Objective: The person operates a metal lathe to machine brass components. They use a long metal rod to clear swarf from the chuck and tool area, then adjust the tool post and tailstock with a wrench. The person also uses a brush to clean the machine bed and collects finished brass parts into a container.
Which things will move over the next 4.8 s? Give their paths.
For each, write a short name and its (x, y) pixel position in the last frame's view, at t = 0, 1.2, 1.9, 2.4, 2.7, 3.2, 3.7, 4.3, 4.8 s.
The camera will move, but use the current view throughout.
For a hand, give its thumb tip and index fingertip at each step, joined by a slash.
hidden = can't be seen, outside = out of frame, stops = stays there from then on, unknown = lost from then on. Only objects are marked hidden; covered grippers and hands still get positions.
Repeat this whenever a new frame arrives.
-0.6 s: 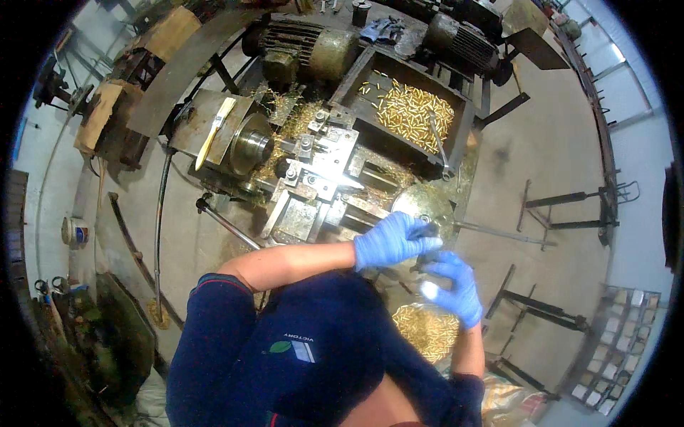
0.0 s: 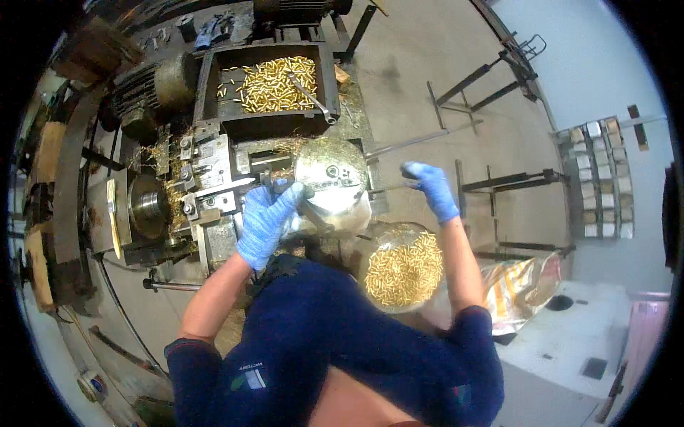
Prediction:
silver open-ended wrench: (400, 186) (372, 243) (391, 226) (373, 269) (378, 260) (361, 221) (368, 238) (350, 244) (348, 250)
silver open-ended wrench: hidden (336, 260) (345, 253) (347, 272) hidden hidden hidden (334, 205) (336, 195)
left hand: (302, 186)/(306, 192) (343, 265)/(352, 271) (351, 250)/(356, 245) (362, 275)/(360, 276) (356, 238)/(360, 248) (360, 229)/(365, 231) (335, 217)/(332, 229) (337, 213)/(339, 216) (340, 209)/(346, 218)
right hand: (416, 169)/(407, 169) (361, 258)/(351, 251) (390, 241)/(385, 242) (381, 269)/(377, 274) (399, 260)/(398, 277) (354, 238)/(355, 237) (363, 253)/(360, 246) (362, 257)/(348, 249) (362, 263)/(346, 253)

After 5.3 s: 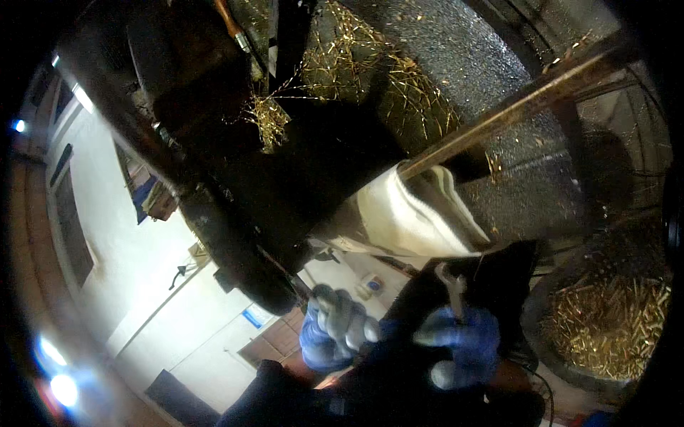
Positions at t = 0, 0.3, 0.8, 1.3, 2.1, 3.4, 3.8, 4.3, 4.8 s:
silver open-ended wrench: (457, 305) (446, 337) (295, 373) (282, 301) (295, 303) (259, 359) (258, 341) (209, 402) outside
left hand: (316, 320)/(322, 303) (328, 292)/(354, 294) (360, 282)/(379, 281) (383, 259)/(396, 251) (388, 247)/(389, 238) (383, 247)/(386, 233) (368, 255)/(373, 234) (366, 255)/(373, 231) (360, 255)/(371, 241)
right hand: (422, 378)/(415, 335) (399, 398)/(405, 356) (299, 419)/(337, 381) (294, 349)/(329, 336) (305, 338)/(322, 306) (303, 389)/(301, 363) (294, 384)/(304, 386) outside outside

